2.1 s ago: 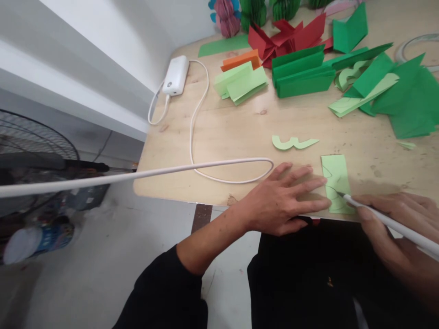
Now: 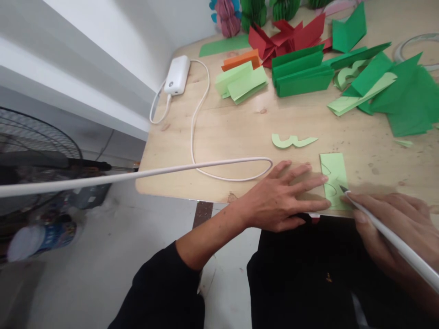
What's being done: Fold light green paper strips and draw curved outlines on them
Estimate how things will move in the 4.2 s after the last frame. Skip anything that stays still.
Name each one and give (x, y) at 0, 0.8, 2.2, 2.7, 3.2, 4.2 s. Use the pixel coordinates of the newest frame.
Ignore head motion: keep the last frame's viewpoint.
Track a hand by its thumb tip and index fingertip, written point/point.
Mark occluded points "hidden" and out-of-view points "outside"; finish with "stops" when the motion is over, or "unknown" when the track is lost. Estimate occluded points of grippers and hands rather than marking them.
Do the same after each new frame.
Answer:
white pen: (392, 237) (380, 213) (384, 211) stops
right hand: (354, 217)/(348, 200) (357, 207)/(347, 204) (362, 202)/(352, 202) (367, 200)/(358, 200) (367, 199)/(359, 199) (364, 201)/(355, 201)

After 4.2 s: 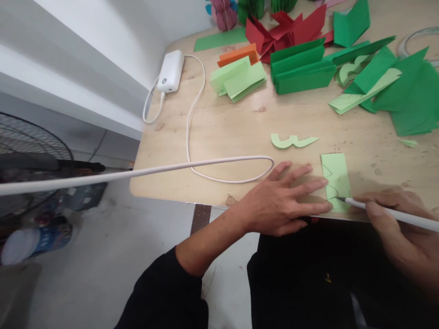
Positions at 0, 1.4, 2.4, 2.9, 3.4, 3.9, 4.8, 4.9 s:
white pen: (390, 213) (389, 213) (386, 213) (391, 209) (410, 238) (379, 232) (391, 199) (378, 188)
right hand: (368, 204)/(358, 204) (370, 206)/(358, 205) (364, 206)/(354, 205) (375, 202)/(360, 198) (363, 208)/(358, 188) (354, 205)/(354, 189) (361, 188)/(358, 165) (354, 179)/(348, 159)

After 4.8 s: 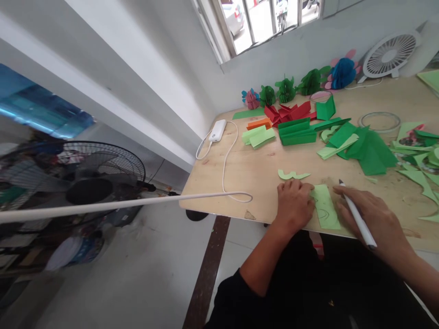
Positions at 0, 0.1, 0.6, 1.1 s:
white pen: (357, 215) (349, 207) (330, 198) (380, 159)
light green folded paper strip: (326, 207) (326, 207) (326, 210) (365, 163)
light green curved paper template: (320, 205) (320, 204) (311, 204) (311, 197)
left hand: (311, 200)/(313, 191) (310, 198)/(312, 193) (296, 203)/(297, 205) (294, 193)/(297, 194)
right hand: (336, 206)/(334, 191) (332, 200)/(328, 186) (326, 187)/(324, 181) (360, 148)/(363, 144)

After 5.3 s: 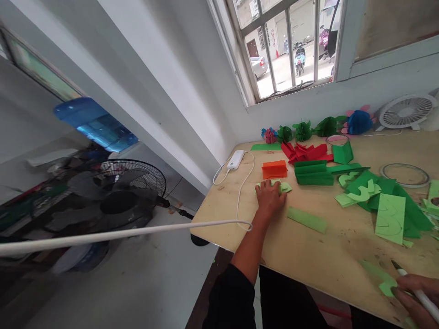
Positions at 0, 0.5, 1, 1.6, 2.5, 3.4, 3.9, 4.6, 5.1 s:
white pen: hidden hidden hidden outside (400, 318) outside (361, 284) (413, 320) (388, 303)
light green folded paper strip: (307, 219) (307, 219) (312, 222) (339, 255) (337, 252) (337, 253) (336, 252) (347, 259) (339, 252)
light green curved paper template: hidden hidden hidden (382, 274) (347, 264) (341, 260) (343, 258) (380, 266) (355, 254)
stack of light green folded papers: (276, 187) (278, 193) (274, 198) stops
left hand: (286, 193)/(280, 185) (290, 196)/(285, 184) (303, 224)/(309, 218) (318, 258)/(320, 245) (331, 263)/(333, 261) (337, 269)/(335, 263) (332, 259)/(332, 256) (327, 243)/(325, 237) (329, 259)/(324, 260)

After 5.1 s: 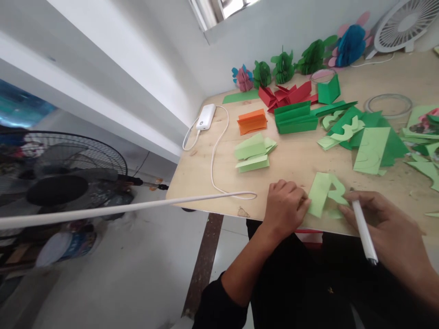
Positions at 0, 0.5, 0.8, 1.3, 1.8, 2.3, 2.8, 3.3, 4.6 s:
white pen: (363, 228) (353, 226) (362, 230) (346, 220) (346, 218) (341, 217) stops
light green curved paper template: (337, 193) (318, 198) stops
left hand: (310, 201)/(305, 203) (313, 210)/(313, 206) (316, 219)/(319, 208) (325, 220)/(324, 209) (323, 218)/(328, 208) (319, 209)/(320, 203) (320, 197)/(317, 194) (319, 193)/(316, 195) (314, 192)/(313, 195)
right hand: (340, 207)/(347, 201) (336, 210)/(341, 202) (342, 214)/(344, 202) (334, 210)/(330, 195) (333, 207)/(328, 191) (332, 208)/(323, 193) (331, 207)/(321, 192) (332, 206)/(321, 191) (333, 207)/(324, 192)

